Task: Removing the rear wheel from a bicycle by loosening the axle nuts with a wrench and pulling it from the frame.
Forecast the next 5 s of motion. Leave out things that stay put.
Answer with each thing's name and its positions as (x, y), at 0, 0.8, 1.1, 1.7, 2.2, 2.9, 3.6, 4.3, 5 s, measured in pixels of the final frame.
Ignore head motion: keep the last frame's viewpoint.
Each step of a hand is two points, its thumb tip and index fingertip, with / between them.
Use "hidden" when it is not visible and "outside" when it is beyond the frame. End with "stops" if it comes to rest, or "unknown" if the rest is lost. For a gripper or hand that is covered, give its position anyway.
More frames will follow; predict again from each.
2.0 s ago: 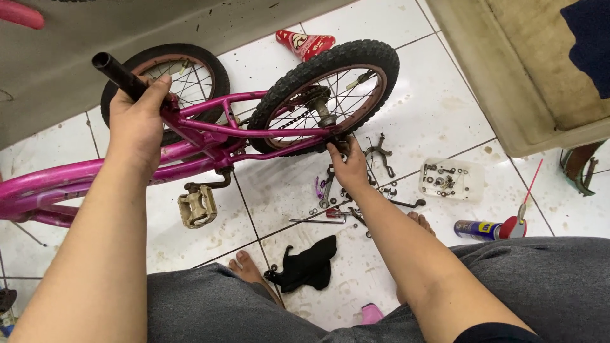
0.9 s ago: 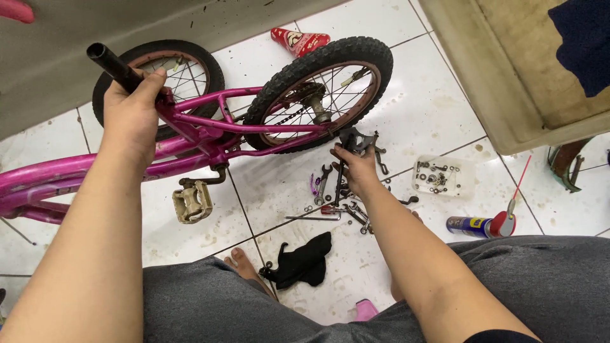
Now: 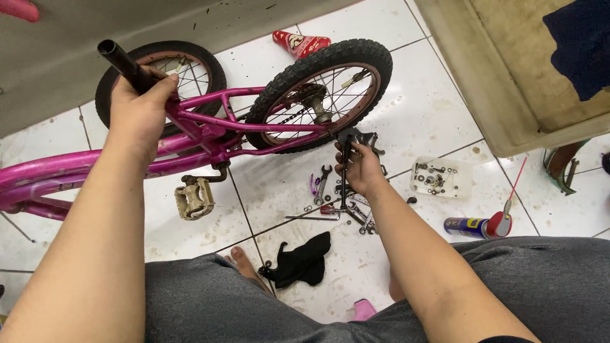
black kickstand: (346, 151) (342, 148) (350, 143) (332, 140) (327, 140) (330, 135) (330, 137) (324, 145) (340, 148)
left hand: (170, 78)/(166, 77) (171, 81)/(167, 79) (171, 79)/(165, 77) (169, 82)/(165, 78) (170, 82)/(169, 78) (170, 83)/(167, 76) (169, 81)/(166, 75) (169, 80)/(165, 76) (156, 78)/(102, 49)
right hand: (356, 144)/(343, 142) (338, 151)/(351, 136) (344, 151)/(357, 134) (323, 151)/(340, 127) (318, 149)/(344, 116) (321, 146)/(340, 111) (321, 146)/(332, 130) (319, 158)/(321, 160) (328, 164)/(324, 172)

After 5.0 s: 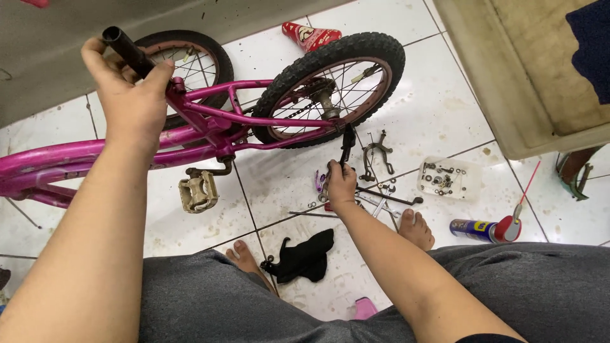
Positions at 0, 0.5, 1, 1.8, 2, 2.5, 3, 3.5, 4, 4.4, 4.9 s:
black kickstand: (347, 146) (380, 125) (307, 115) (293, 132) (297, 152) (304, 154) (327, 139) (341, 141) (335, 147) (332, 144) (338, 139)
left hand: (163, 68)/(110, 36) (165, 54)/(62, 3) (298, 115)/(286, 101) (291, 154)/(285, 133) (277, 183)/(278, 148) (314, 179)/(309, 137) (315, 153)/(302, 126) (218, 74)/(198, 90) (145, 59)/(109, 31) (138, 62)/(121, 37) (143, 63)/(129, 38)
right hand: (334, 162)/(329, 169) (367, 141)/(360, 155) (312, 147)/(326, 157) (308, 149)/(323, 153) (321, 149)/(329, 148) (304, 165)/(303, 140) (325, 151)/(325, 145) (335, 155)/(341, 147) (329, 152)/(335, 144) (330, 153)/(336, 140) (330, 144)/(338, 139)

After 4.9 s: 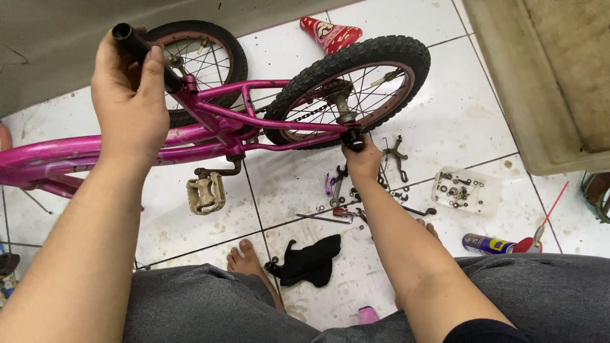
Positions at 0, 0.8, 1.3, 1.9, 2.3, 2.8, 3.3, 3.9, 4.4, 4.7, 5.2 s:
silver open-end wrench: (380, 201) (380, 201) (380, 201) (380, 201) (380, 201) (380, 201) (381, 197) (363, 198) (400, 200) stops
left hand: (156, 55)/(142, 28) (151, 55)/(137, 27) (153, 57)/(137, 29) (152, 54)/(137, 26) (151, 60)/(144, 40) (135, 52)/(148, 60) (136, 56)/(139, 42) (147, 57)/(146, 47) (157, 55)/(146, 39) (160, 58)/(146, 44) (165, 60)/(148, 42)
right hand: (344, 144)/(353, 138) (351, 152)/(352, 142) (345, 154)/(345, 145) (343, 162)/(350, 144) (385, 177)/(390, 170) (385, 207)/(386, 193) (393, 203)/(393, 196) (366, 208)/(365, 191) (362, 175)/(360, 167) (355, 173)/(354, 169) (359, 170)/(356, 166)

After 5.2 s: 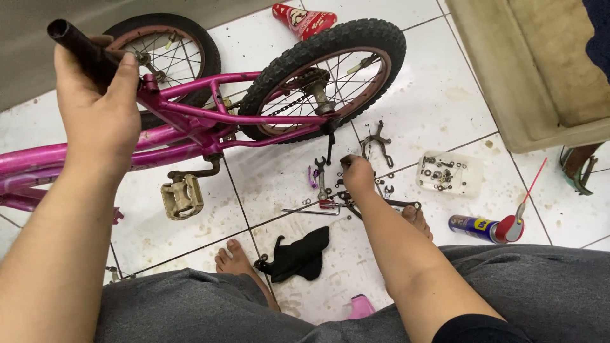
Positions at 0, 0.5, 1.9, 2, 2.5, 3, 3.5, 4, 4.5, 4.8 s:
small axle nut: (344, 162) (337, 135) stops
left hand: (130, 62)/(110, 43) (134, 65)/(119, 51) (137, 65)/(118, 46) (139, 65)/(119, 46) (140, 67)/(119, 47) (142, 66)/(120, 44) (143, 65)/(122, 46) (144, 66)/(124, 46) (145, 66)/(117, 42) (144, 67)/(119, 44)
right hand: (345, 166)/(343, 162) (338, 144)/(342, 136) (333, 141)/(338, 134) (333, 141)/(338, 133) (332, 141)/(337, 134) (335, 136)/(339, 136) (333, 139)/(338, 137) (334, 139)/(340, 135) (340, 132)/(344, 131) (330, 139)/(338, 135)

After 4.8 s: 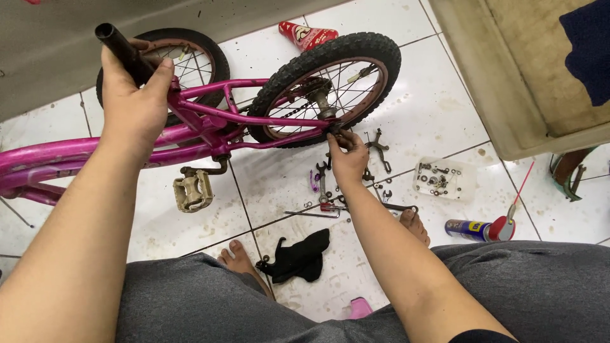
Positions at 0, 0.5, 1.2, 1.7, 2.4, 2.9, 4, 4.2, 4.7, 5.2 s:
right hand: (331, 138)/(339, 134) (333, 138)/(337, 135) (332, 137)/(338, 135) (336, 134)/(337, 139) (334, 135)/(338, 134) (337, 131)/(337, 138) (341, 133)/(346, 129) (340, 143)/(338, 133) (346, 145)/(346, 140) (332, 148)/(338, 125)

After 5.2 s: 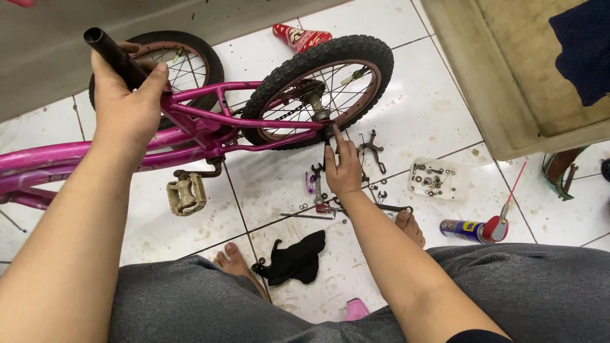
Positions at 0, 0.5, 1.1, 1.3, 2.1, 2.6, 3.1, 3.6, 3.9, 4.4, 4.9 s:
right hand: (328, 150)/(335, 127) (341, 147)/(339, 138) (340, 148)/(342, 147) (326, 155)/(331, 132) (332, 145)/(331, 141) (323, 143)/(331, 134) (326, 137)/(330, 137) (341, 134)/(336, 142) (326, 140)/(332, 136) (323, 136)/(333, 129) (342, 128)/(339, 129)

